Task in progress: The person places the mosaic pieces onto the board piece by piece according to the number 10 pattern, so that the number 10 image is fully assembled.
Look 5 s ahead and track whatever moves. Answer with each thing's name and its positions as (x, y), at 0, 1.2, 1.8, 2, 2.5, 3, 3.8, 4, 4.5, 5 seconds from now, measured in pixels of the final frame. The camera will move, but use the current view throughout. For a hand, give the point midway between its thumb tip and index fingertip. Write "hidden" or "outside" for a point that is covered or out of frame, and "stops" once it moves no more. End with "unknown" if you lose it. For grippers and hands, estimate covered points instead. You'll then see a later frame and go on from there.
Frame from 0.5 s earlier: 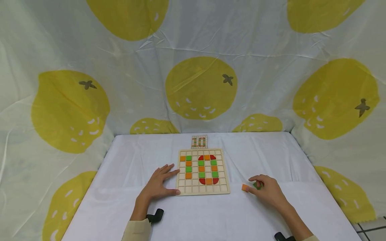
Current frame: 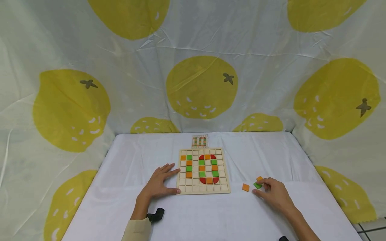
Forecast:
green square tile: (258, 185) (246, 175) (221, 167) (210, 168) (192, 176) (189, 180) stops
right hand: (252, 189) (244, 178) (217, 170) (206, 170) (188, 179) (185, 182) (198, 174) (210, 173) (242, 175) (257, 179)

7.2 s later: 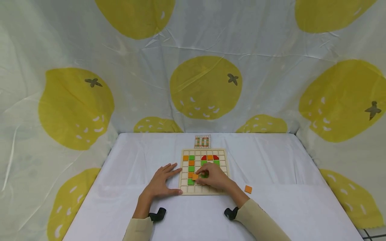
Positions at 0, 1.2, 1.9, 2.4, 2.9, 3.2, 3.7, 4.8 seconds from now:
orange square tile: (195, 177) (184, 182) stops
orange square tile: (248, 189) (248, 189) (248, 189) (248, 189) (248, 189) (248, 189) (248, 189) (229, 173)
right hand: (192, 179) (180, 183) (196, 177) (220, 175) (237, 181) (241, 187) (244, 190) (225, 175)

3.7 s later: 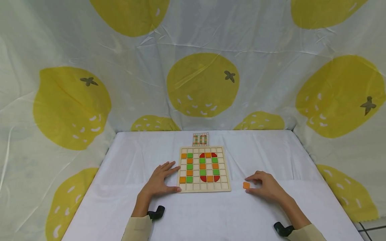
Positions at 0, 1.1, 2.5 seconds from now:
orange square tile: (246, 185) (227, 170) (196, 178)
right hand: (243, 187) (223, 172) (192, 180)

